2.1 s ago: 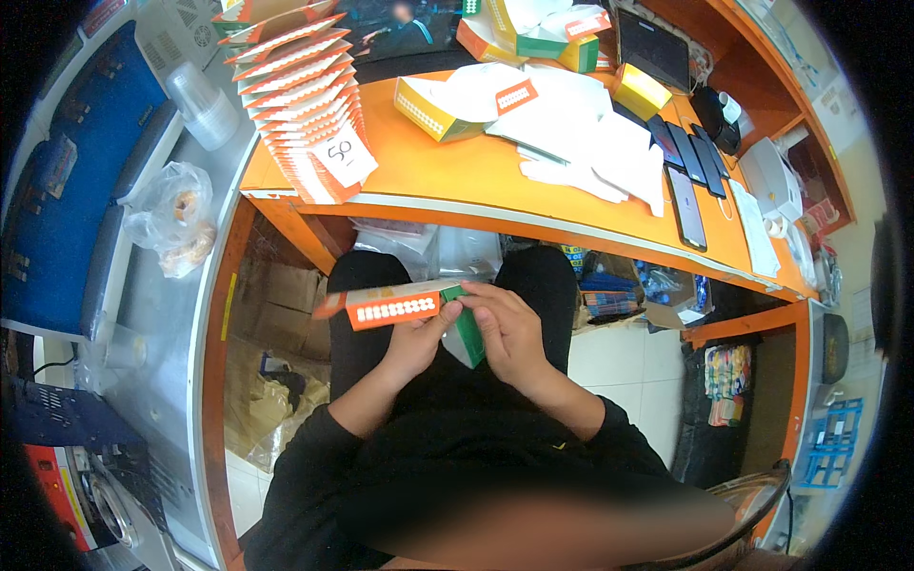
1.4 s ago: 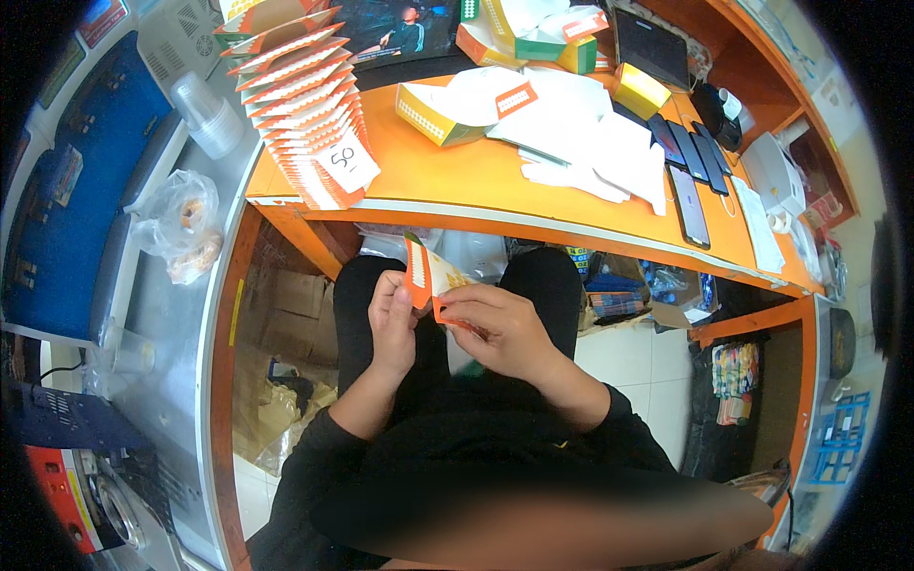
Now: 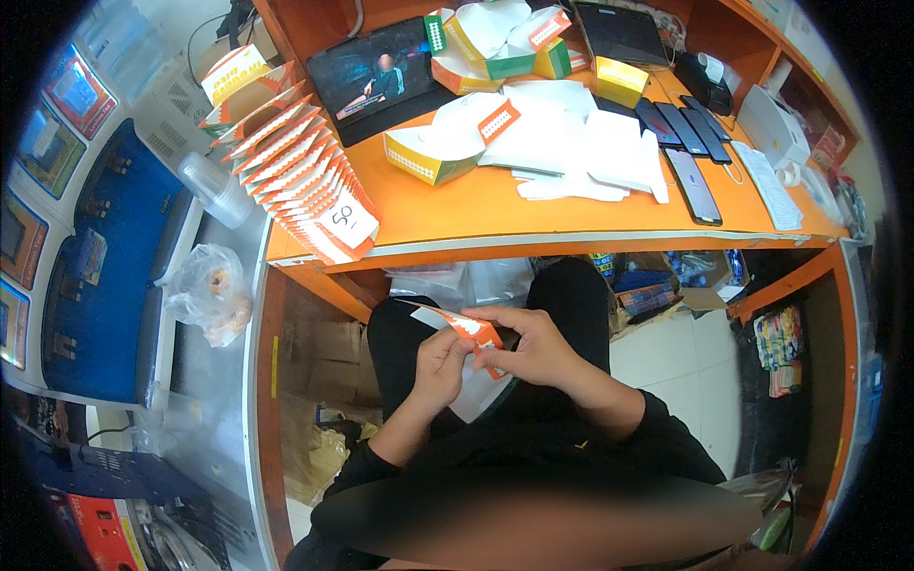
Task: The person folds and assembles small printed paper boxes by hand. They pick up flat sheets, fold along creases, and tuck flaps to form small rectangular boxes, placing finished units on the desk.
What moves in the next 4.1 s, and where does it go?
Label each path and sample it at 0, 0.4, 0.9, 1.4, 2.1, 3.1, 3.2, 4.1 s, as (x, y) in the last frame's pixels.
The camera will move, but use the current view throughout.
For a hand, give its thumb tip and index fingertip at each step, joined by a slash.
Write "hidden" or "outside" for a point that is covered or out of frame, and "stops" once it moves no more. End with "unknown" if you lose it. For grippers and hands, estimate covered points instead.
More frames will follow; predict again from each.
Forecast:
printed paper burger box: (468, 350) (504, 342) (495, 325) (495, 349) (491, 348) (477, 289) (461, 282) (473, 350)
left hand: (472, 342)/(481, 335) (429, 316)/(409, 301) (485, 343)/(479, 347) (461, 332)/(453, 344) (451, 324)/(430, 302) (469, 373)/(402, 274) (470, 354)/(392, 280) (431, 327)/(442, 318)
right hand: (477, 351)/(469, 316) (511, 300)/(516, 290) (493, 316)/(493, 313) (484, 344)/(481, 338) (484, 346)/(474, 340) (563, 265)/(575, 232) (530, 280)/(570, 231) (492, 320)/(491, 309)

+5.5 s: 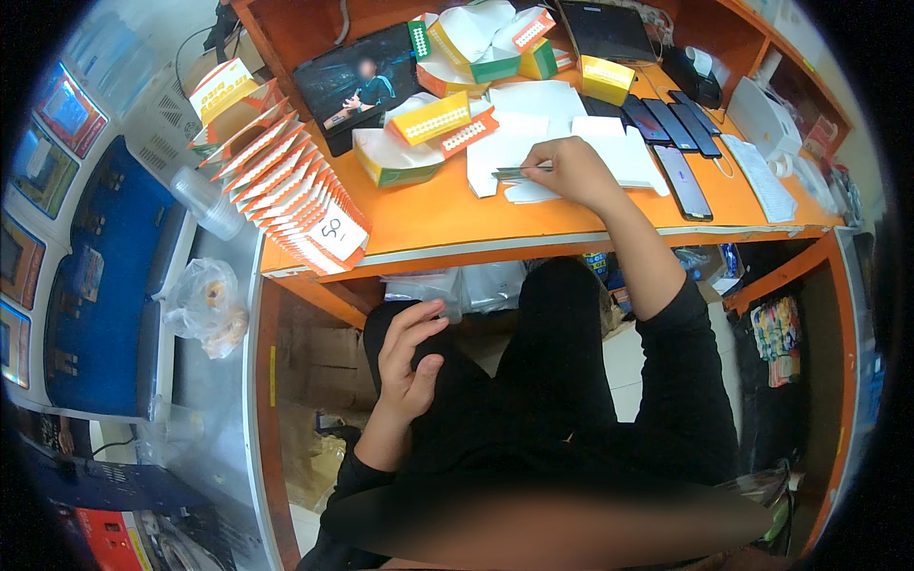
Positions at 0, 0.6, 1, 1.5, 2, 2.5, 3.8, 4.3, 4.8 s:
printed paper burger box: (550, 154) (542, 154) (551, 148) (531, 176) (509, 272) (503, 267) (500, 291) (509, 305) (467, 283)
left hand: (444, 355)/(444, 320) (549, 275)/(552, 234) (552, 248)/(547, 221) (543, 263)/(502, 201) (519, 330)/(489, 256) (471, 330)/(457, 312) (482, 346)/(473, 348) (465, 335)/(456, 306) (456, 326)/(433, 305)
right hand: (530, 173)/(531, 169) (547, 167)/(540, 159) (558, 162)/(550, 160) (552, 245)/(540, 220) (508, 293)/(520, 255) (520, 275)/(515, 257) (490, 343)/(494, 326) (512, 322)/(490, 316) (512, 311)/(520, 298)

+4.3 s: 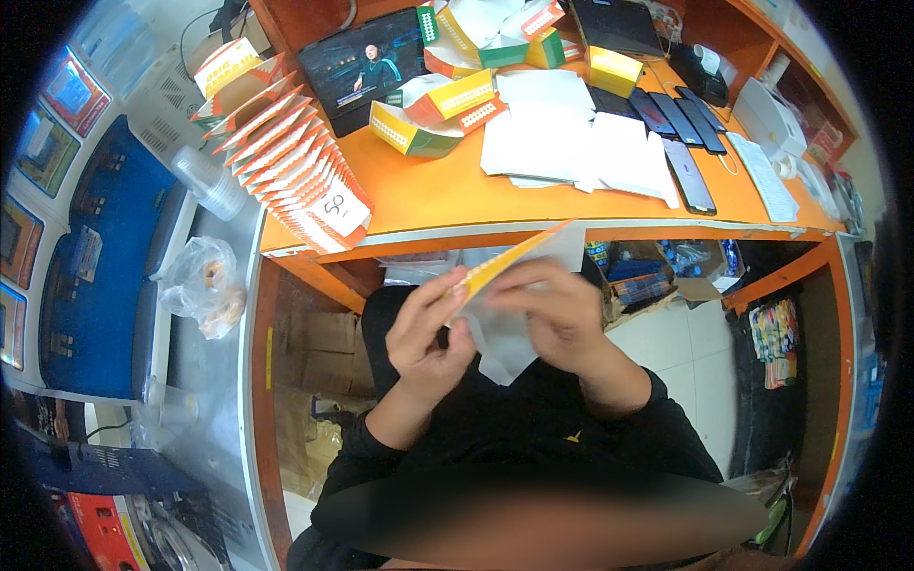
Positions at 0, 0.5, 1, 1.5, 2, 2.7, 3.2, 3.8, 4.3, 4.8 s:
printed paper burger box: (514, 285) (471, 263) (459, 280) (435, 284) (522, 249) (570, 275) (563, 310) (552, 283) (560, 294) (452, 273)
left hand: (468, 316)/(460, 285) (459, 306)/(436, 285) (476, 305)/(477, 298) (476, 319)/(474, 294) (392, 309)/(401, 271) (485, 318)/(465, 313) (490, 317)/(481, 309) (470, 316)/(464, 276) (500, 332)/(496, 298) (433, 287)/(431, 270)
right hand: (516, 303)/(494, 296) (516, 293)/(525, 279) (497, 304)/(504, 289) (483, 320)/(483, 305) (522, 372)/(522, 291) (503, 297)/(515, 263) (504, 309)/(513, 266) (487, 334)/(481, 297) (471, 350)/(475, 321) (532, 258)/(536, 249)

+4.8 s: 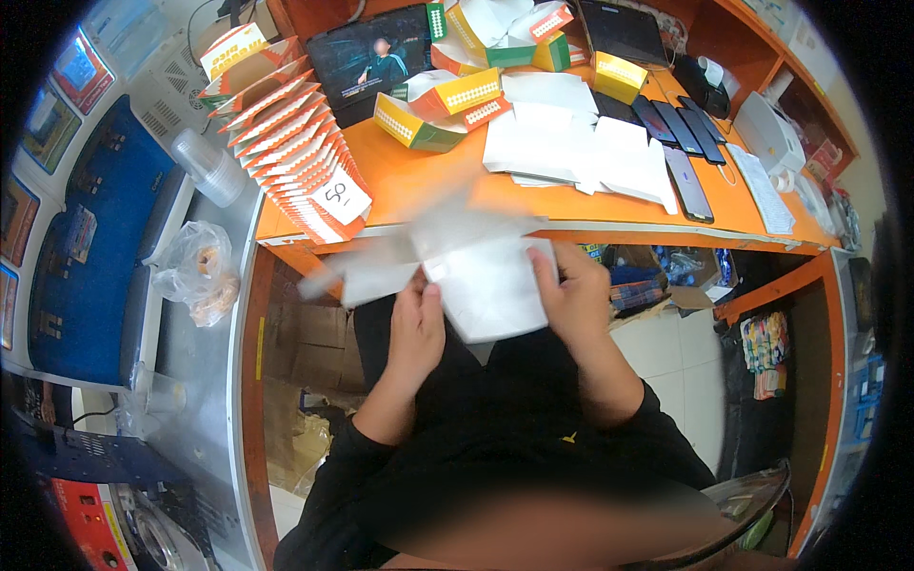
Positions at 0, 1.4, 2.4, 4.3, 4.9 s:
printed paper burger box: (450, 268) (400, 298) (449, 290) (490, 314) (493, 325)
left hand: (430, 282)/(428, 265) (452, 331)/(447, 281) (420, 341)/(438, 293) (449, 294)/(441, 291) (465, 302)/(459, 309)
right hand: (532, 256)/(536, 248) (472, 324)/(470, 308) (474, 332)/(480, 322) (525, 265)/(534, 255) (483, 308)/(481, 301)

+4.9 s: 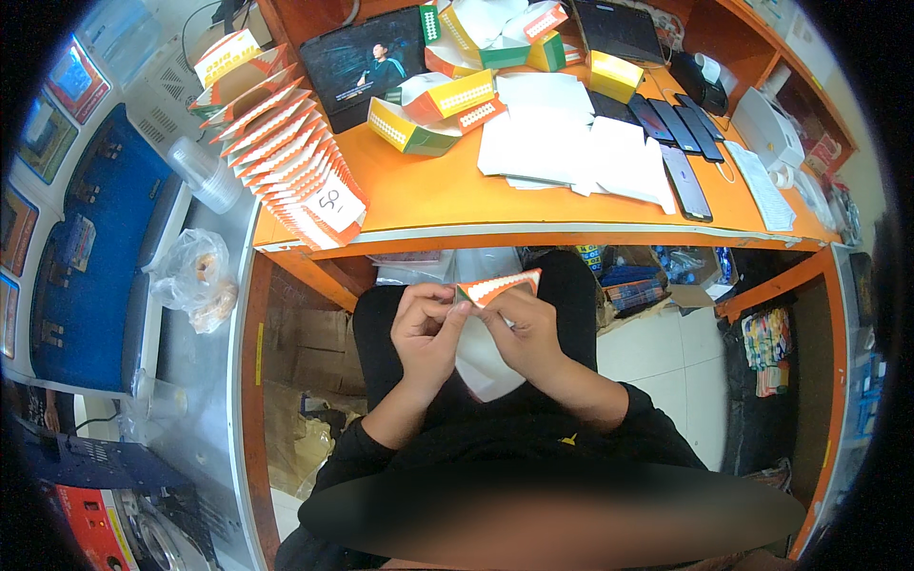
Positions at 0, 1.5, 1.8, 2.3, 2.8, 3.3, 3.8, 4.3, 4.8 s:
printed paper burger box: (490, 328) (478, 350) (497, 286) (501, 320) (480, 347) (535, 70) stops
left hand: (461, 306)/(455, 313) (442, 331)/(453, 292) (458, 386)/(405, 245) (471, 394)/(451, 264) (454, 318)/(464, 307) (486, 481)/(549, 486) (563, 552)/(603, 539) (618, 543)/(609, 504) (620, 548)/(650, 516)
right hand: (479, 312)/(477, 305) (535, 293)/(532, 305) (603, 248)/(592, 227) (510, 294)/(508, 282) (494, 310)/(495, 288) (580, 40)/(592, 23) (533, 175)/(534, 168) (537, 154)/(533, 150) (550, 151)/(555, 139)

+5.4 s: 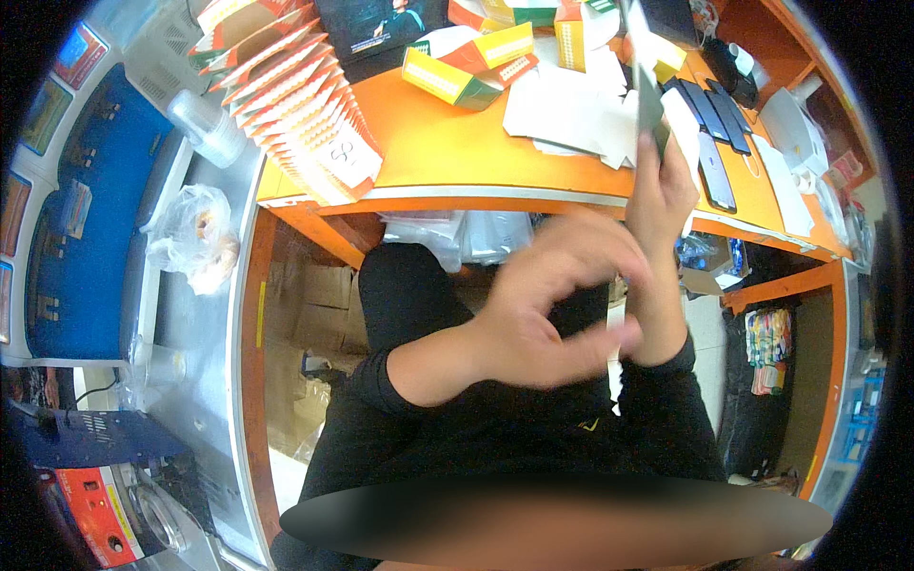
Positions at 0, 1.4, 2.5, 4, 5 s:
printed paper burger box: (650, 107) (559, 230) (543, 231) (490, 208) (615, 183)
left hand: (623, 347)/(632, 274) (535, 275)/(518, 276) (464, 240)/(441, 215) (495, 278)/(505, 232) (533, 283)/(533, 250)
right hand: (640, 144)/(644, 107) (538, 281)/(542, 265) (585, 238)/(597, 234) (517, 285)/(506, 269) (583, 248)/(591, 223)

